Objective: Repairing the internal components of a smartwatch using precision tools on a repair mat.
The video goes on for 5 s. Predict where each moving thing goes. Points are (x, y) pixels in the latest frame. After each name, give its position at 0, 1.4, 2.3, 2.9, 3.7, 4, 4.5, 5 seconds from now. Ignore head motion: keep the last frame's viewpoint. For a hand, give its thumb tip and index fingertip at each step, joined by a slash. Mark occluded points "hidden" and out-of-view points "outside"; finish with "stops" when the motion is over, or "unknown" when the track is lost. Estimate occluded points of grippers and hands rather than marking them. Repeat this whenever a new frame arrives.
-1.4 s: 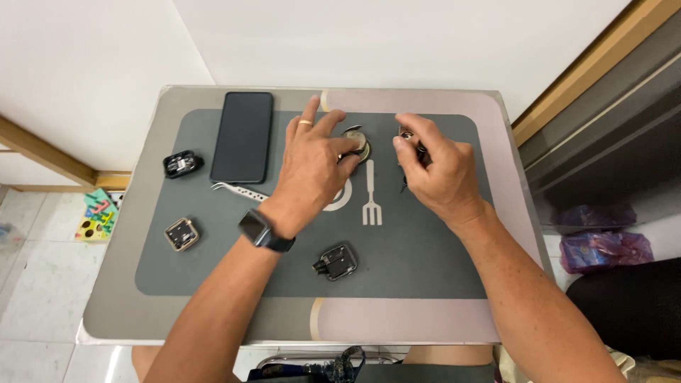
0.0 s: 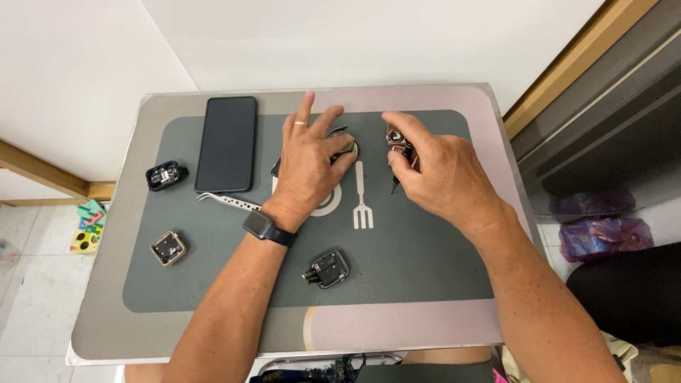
black precision screwdriver: (404, 165) (420, 133) (408, 145) (403, 149) (371, 233) (362, 244) (354, 257) (353, 256)
left hand: (354, 155)/(353, 141) (342, 151)/(345, 144) (337, 141)/(339, 131) (339, 142)/(344, 140) (336, 305)/(310, 258) (331, 288)/(309, 249) (329, 289)/(312, 256) (329, 289)/(312, 258)
right hand: (397, 154)/(385, 119) (430, 118)/(459, 73) (411, 136)/(438, 98) (398, 140)/(420, 116) (351, 228)/(350, 211) (337, 247)/(329, 232) (330, 259)/(326, 246) (330, 258)/(323, 246)

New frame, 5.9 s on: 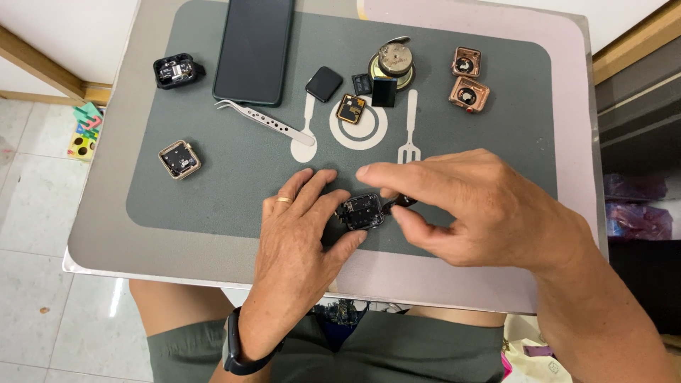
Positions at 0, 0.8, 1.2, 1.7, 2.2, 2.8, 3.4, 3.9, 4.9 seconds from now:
right hand: (399, 198)/(369, 175) (380, 205)/(363, 178) (377, 199)/(369, 183) (389, 194)/(362, 189) (378, 212)/(362, 187) (378, 210)/(367, 178) (384, 194)/(368, 186) (403, 186)/(365, 187) (407, 188)/(368, 190)

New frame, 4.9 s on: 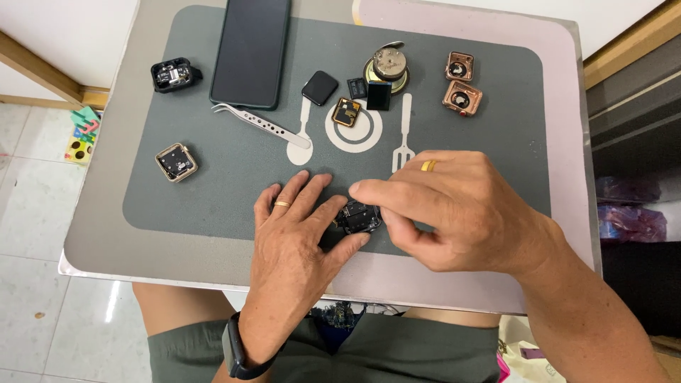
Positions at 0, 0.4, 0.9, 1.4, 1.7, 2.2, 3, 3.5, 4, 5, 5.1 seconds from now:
right hand: (400, 188)/(361, 190) (383, 188)/(361, 192) (383, 210)/(359, 190) (386, 188)/(362, 191) (385, 190)/(362, 195) (387, 199)/(354, 196) (381, 208)/(362, 182) (380, 189)/(360, 181) (392, 197)/(348, 194) (370, 201)/(361, 187) (375, 199)/(356, 187)

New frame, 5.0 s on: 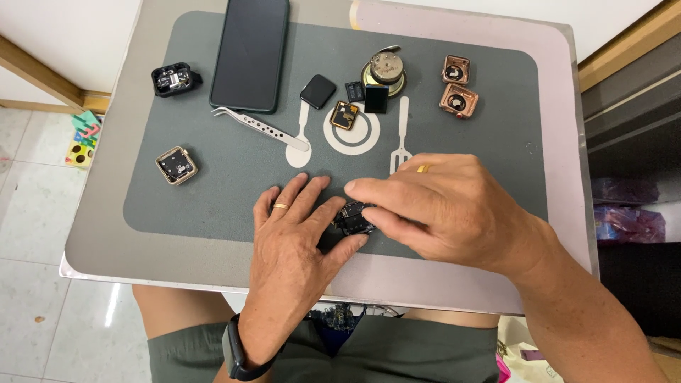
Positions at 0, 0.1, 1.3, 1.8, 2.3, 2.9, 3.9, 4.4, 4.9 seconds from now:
right hand: (366, 202)/(357, 188) (371, 200)/(352, 189) (368, 200)/(353, 194) (383, 207)/(348, 200) (369, 196)/(357, 186) (373, 195)/(352, 197) (372, 196)/(349, 195) (376, 195)/(351, 187) (370, 195)/(356, 185)

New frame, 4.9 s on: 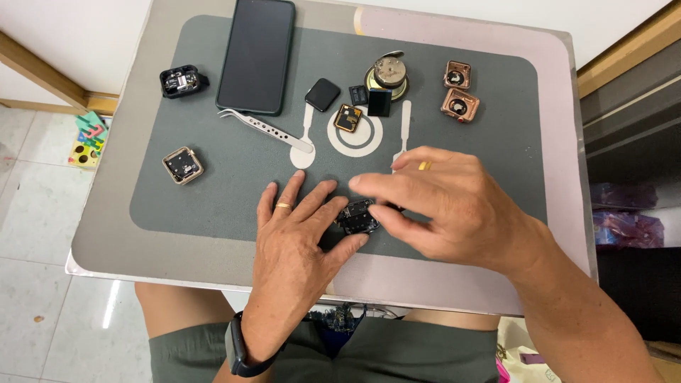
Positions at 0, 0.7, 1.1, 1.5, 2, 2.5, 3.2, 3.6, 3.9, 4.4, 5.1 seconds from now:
right hand: (373, 195)/(361, 185) (374, 197)/(361, 186) (378, 204)/(357, 191) (379, 237)/(366, 158) (388, 207)/(356, 183) (371, 198)/(366, 182) (375, 203)/(360, 180) (372, 201)/(362, 182) (385, 203)/(355, 192) (381, 202)/(353, 193) (375, 198)/(361, 181)

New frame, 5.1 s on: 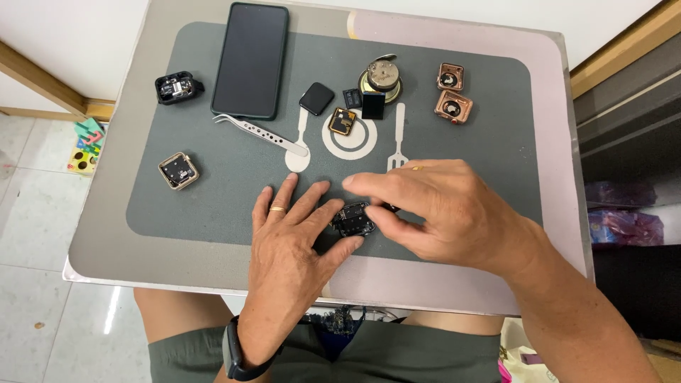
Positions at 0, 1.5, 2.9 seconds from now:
right hand: (368, 200)/(352, 184) (374, 207)/(346, 197) (374, 199)/(351, 184)

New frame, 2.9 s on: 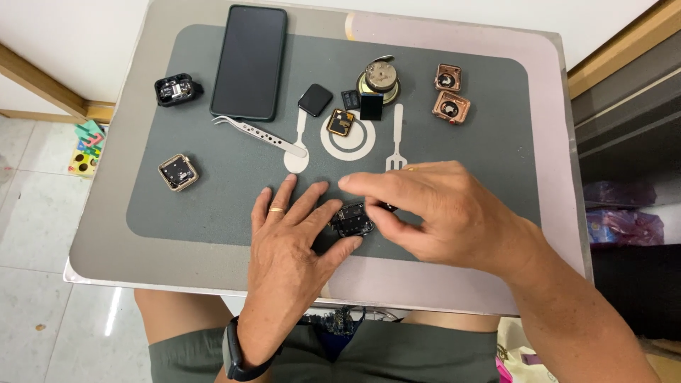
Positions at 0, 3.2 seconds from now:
left hand: (357, 239)/(338, 204) (357, 261)/(334, 211)
right hand: (372, 199)/(348, 184) (375, 207)/(361, 197)

